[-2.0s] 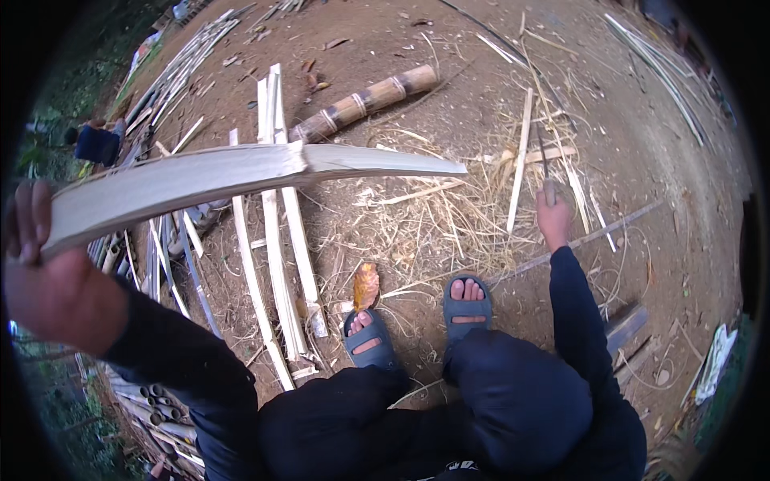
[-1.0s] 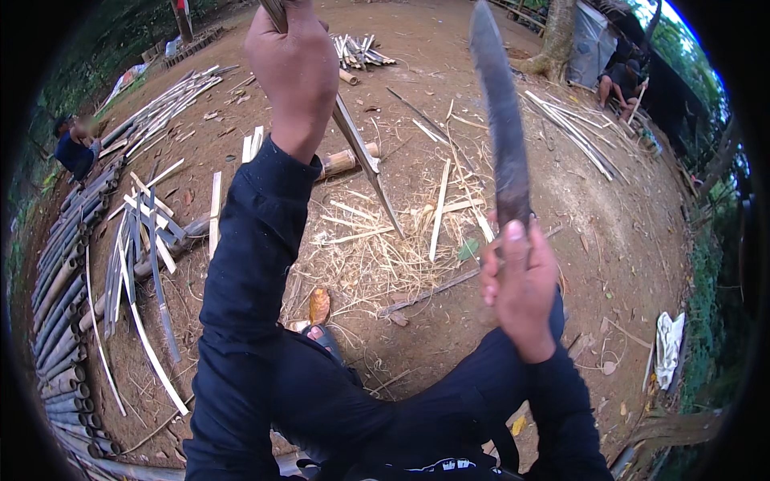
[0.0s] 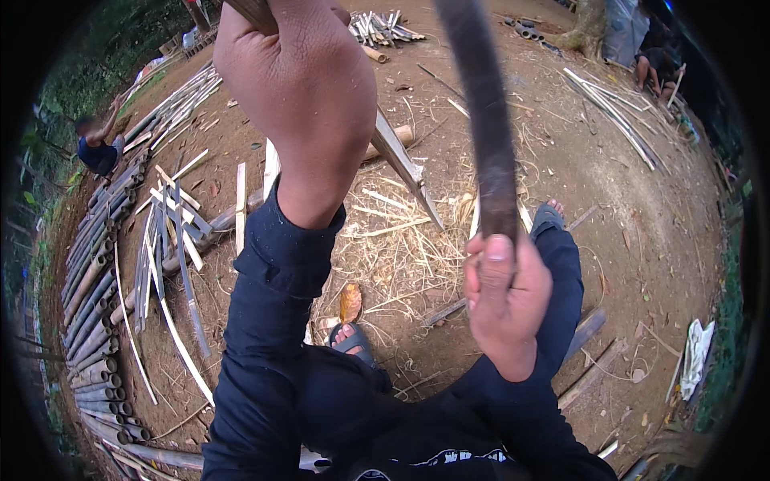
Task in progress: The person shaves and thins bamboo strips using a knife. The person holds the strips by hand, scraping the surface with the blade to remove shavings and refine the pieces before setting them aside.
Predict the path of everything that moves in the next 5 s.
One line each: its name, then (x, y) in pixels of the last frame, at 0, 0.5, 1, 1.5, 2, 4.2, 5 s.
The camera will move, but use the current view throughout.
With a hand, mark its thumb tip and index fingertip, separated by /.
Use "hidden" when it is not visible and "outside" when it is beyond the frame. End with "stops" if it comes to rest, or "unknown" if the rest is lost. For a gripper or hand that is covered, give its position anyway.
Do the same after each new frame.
split bamboo strip: (392, 150) (400, 148) (412, 140) (431, 142) (447, 126) (416, 191) (388, 127)
large knife: (493, 150) (448, 156) (439, 175) (446, 177) (451, 179) (465, 206) (448, 208)
right hand: (484, 241)/(473, 253) (472, 233)/(467, 249) (464, 249)/(463, 265) (462, 236)/(464, 256) (465, 240)/(467, 249) (469, 223)/(473, 237) (457, 244)/(461, 259)

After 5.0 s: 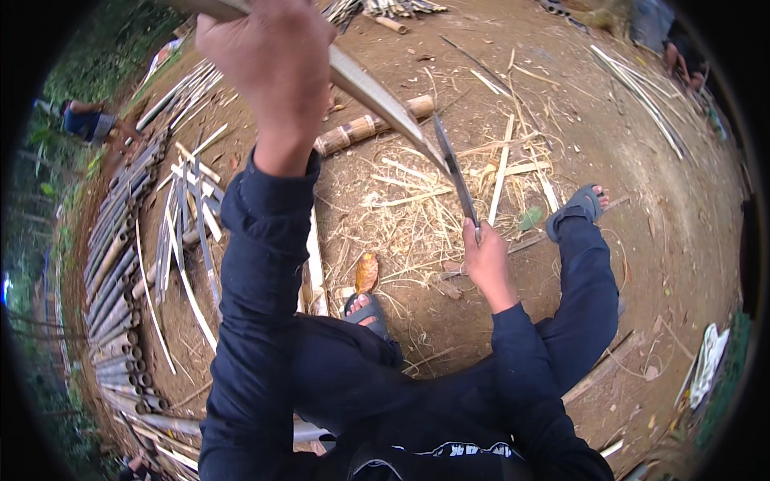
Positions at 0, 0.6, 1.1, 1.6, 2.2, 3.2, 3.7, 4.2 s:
split bamboo strip: (367, 90) (370, 133) (391, 136) (374, 136) (378, 115) (427, 110) (409, 117) (439, 144)
large knife: (458, 180) (444, 203) (464, 227) (468, 236) (426, 196) (454, 160) (422, 153) (484, 172)
right hand: (467, 219)/(471, 235) (451, 250)/(457, 259) (470, 248)/(473, 258) (471, 258)/(472, 268) (444, 268)/(447, 275) (477, 250)/(480, 260) (449, 252)/(456, 258) (468, 271)/(474, 278)

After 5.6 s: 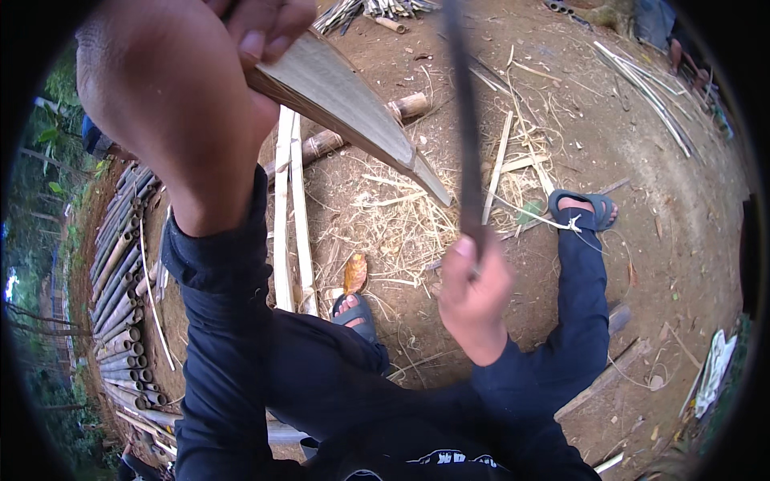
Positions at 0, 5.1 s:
large knife: (469, 144) (464, 227)
right hand: (451, 235)/(456, 250) (477, 240)/(485, 242)

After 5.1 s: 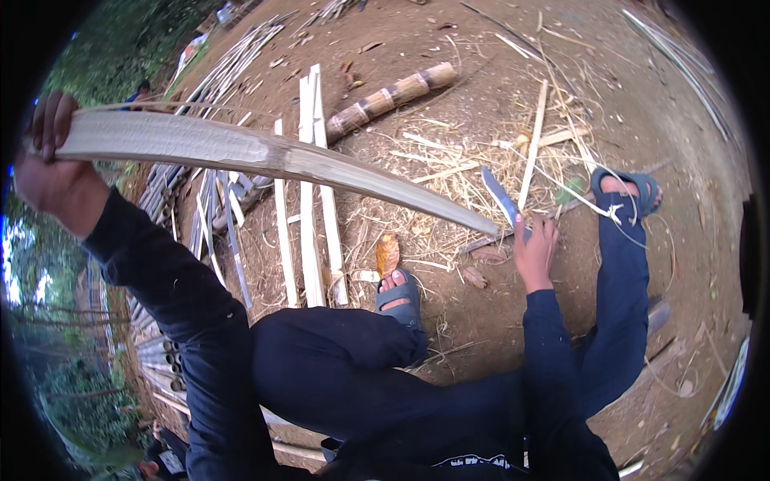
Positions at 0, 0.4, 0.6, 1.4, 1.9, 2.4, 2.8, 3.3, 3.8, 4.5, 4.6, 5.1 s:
split bamboo strip: hidden (270, 169) (324, 111) (494, 178) (496, 180) (326, 221) (255, 167) (311, 173) (343, 182) (352, 183) (351, 187) (366, 179)
large knife: (508, 207) (523, 227) (523, 227) (523, 227) (523, 227) (523, 227) (523, 227) (504, 226) (415, 186) (366, 217) (479, 177) (502, 175)
right hand: (522, 222)/(530, 223) (480, 259)/(487, 262) (469, 258)/(471, 271) (466, 234)/(473, 264) (483, 221)/(466, 233) (294, 233)/(265, 254) (526, 236)/(538, 228) (507, 249)/(513, 244) (436, 270)/(449, 227) (442, 265)/(433, 225) (477, 238)/(480, 200) (495, 236)/(500, 197)

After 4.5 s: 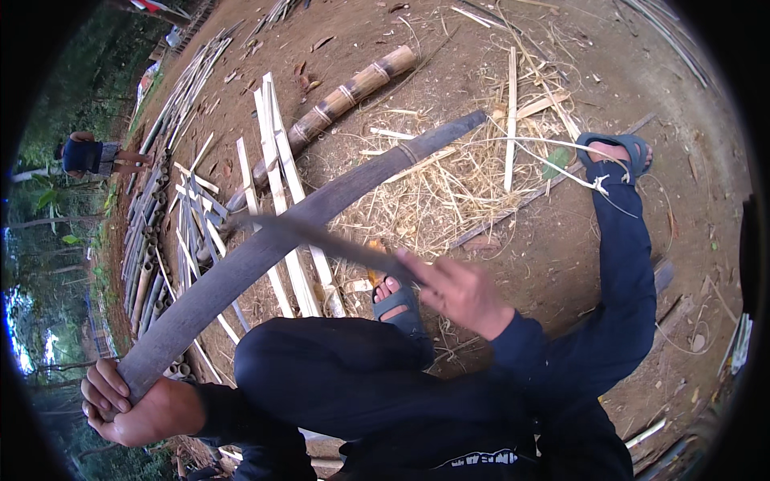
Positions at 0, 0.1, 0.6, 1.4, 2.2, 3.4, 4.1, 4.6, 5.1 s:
split bamboo strip: (322, 204) (323, 209) (336, 203) (328, 205) (316, 222) (336, 256) (340, 224) (332, 199) (314, 253)
large knife: (343, 248) (462, 176) (488, 169) (473, 204) (321, 307) (388, 271) (434, 202) (459, 180) (341, 328)
left hand: (88, 403)/(106, 408) (92, 399)/(113, 409) (85, 432)/(98, 438) (87, 432)/(87, 427) outside unknown
right hand: (435, 274)/(418, 237) (467, 235)/(465, 195) (486, 231)/(486, 189) (474, 247)/(473, 207) (411, 348)/(404, 304) (445, 310)/(444, 268) (470, 248)/(465, 229) (478, 234)/(475, 216) (421, 369)/(422, 327)

